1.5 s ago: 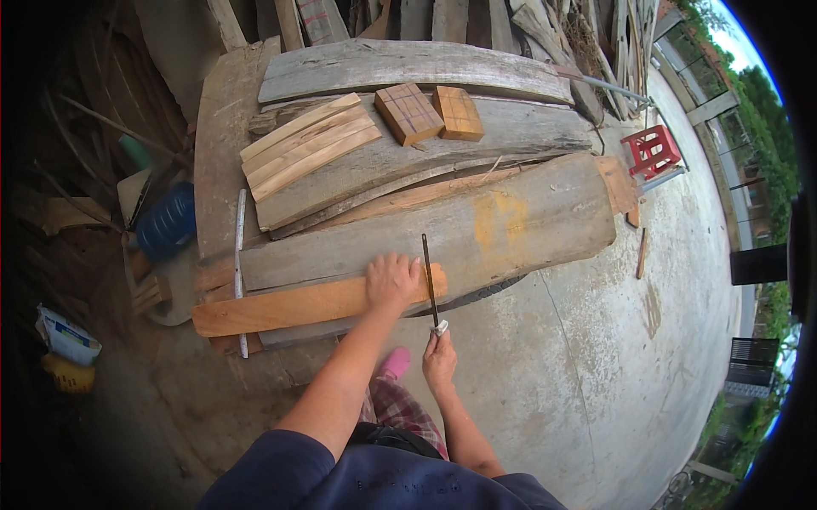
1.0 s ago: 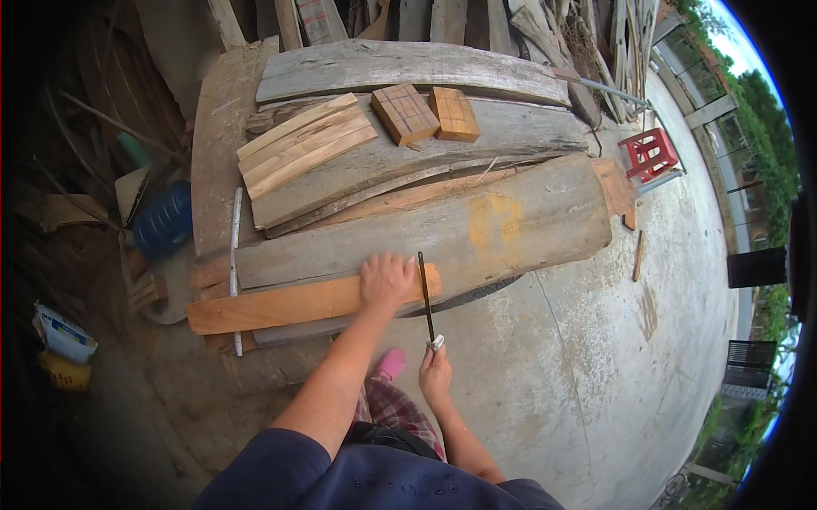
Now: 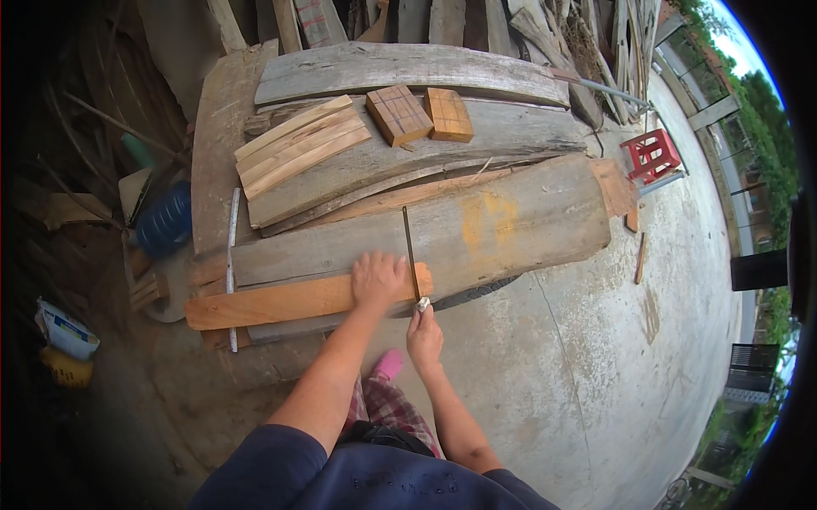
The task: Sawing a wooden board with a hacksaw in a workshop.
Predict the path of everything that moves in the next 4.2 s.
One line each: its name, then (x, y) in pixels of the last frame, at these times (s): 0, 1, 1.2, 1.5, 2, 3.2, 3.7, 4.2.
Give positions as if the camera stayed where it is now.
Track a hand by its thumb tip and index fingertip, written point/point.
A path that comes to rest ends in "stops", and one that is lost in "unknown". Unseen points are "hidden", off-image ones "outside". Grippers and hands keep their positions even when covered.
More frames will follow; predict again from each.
hacksaw blade with white wrapped handle: (412, 260) (424, 267) (414, 272) (412, 280) (413, 290) (415, 295) (413, 283) (412, 263)
right hand: (416, 317)/(421, 318) (422, 319)/(427, 323) (417, 322)/(422, 323) (414, 330)/(420, 330) (416, 336)/(421, 334) (416, 340)/(421, 340) (417, 331)/(422, 329) (417, 320)/(422, 319)

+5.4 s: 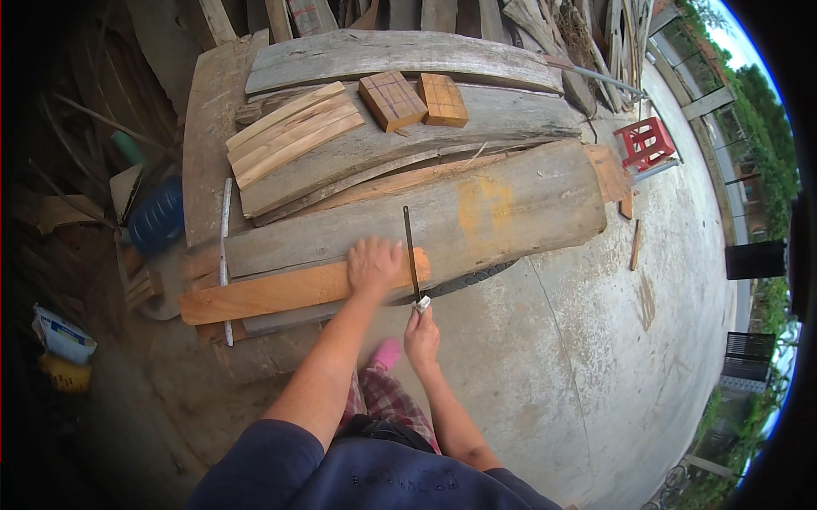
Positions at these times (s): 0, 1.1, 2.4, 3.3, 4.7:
hacksaw blade with white wrapped handle: (412, 260) (412, 276) (488, 398) (450, 290) (406, 257)
left hand: (398, 245)/(385, 251) (397, 247)/(383, 252) (394, 244)/(381, 238) (399, 281)/(392, 259) (394, 288)/(389, 271)
right hand: (415, 314)/(420, 313) (415, 318)/(420, 317) (471, 427)/(472, 428) (455, 343)/(458, 346) (420, 318)/(426, 316)

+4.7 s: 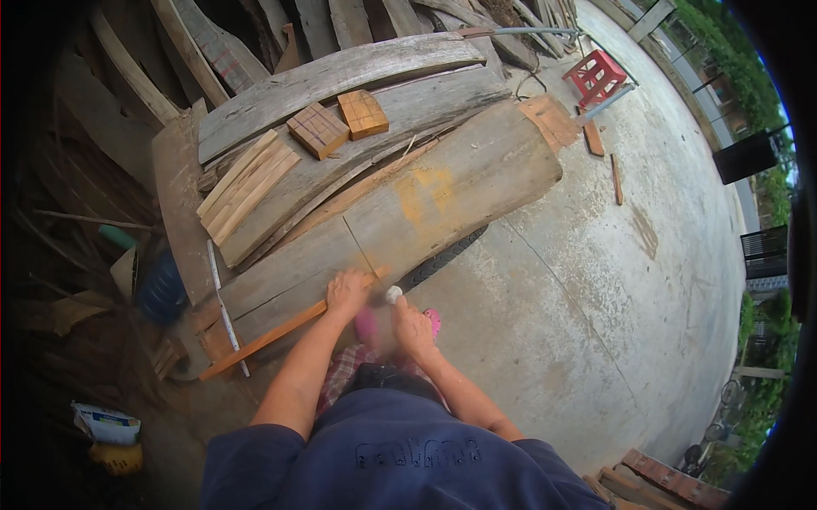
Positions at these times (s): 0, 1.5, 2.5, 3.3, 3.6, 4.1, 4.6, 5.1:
hacksaw blade with white wrapped handle: (368, 260) (374, 253) (378, 268) (377, 269) (376, 254) (372, 264) (381, 281) (383, 280)
right hand: (395, 309)/(401, 306) (395, 305)/(403, 305) (401, 315)/(410, 316) (400, 321)/(410, 319) (396, 308)/(405, 307) (398, 314)/(406, 311) (401, 325)/(410, 322) (405, 325)/(413, 323)

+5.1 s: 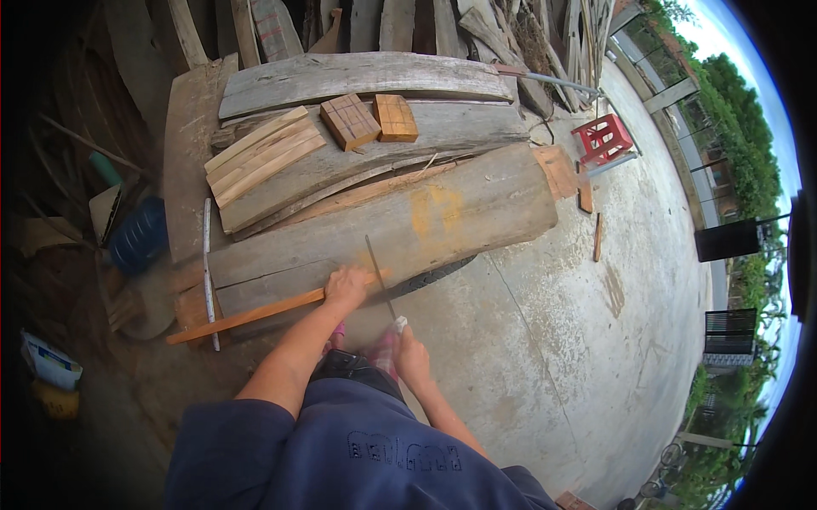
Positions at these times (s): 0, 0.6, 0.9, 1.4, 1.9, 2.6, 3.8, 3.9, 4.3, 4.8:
hacksaw blade with white wrapped handle: (382, 283) (379, 254) (380, 259) (380, 251) (375, 264) (378, 249) (383, 263) (379, 248) (379, 246) (378, 259)
right hand: (394, 331)/(401, 331) (389, 309)/(396, 311) (389, 313)/(398, 316) (388, 307)/(396, 308) (390, 319)/(397, 320) (387, 305)/(395, 306) (390, 314)/(397, 314) (387, 304)/(395, 303) (386, 301)/(395, 303) (388, 312)/(395, 316)

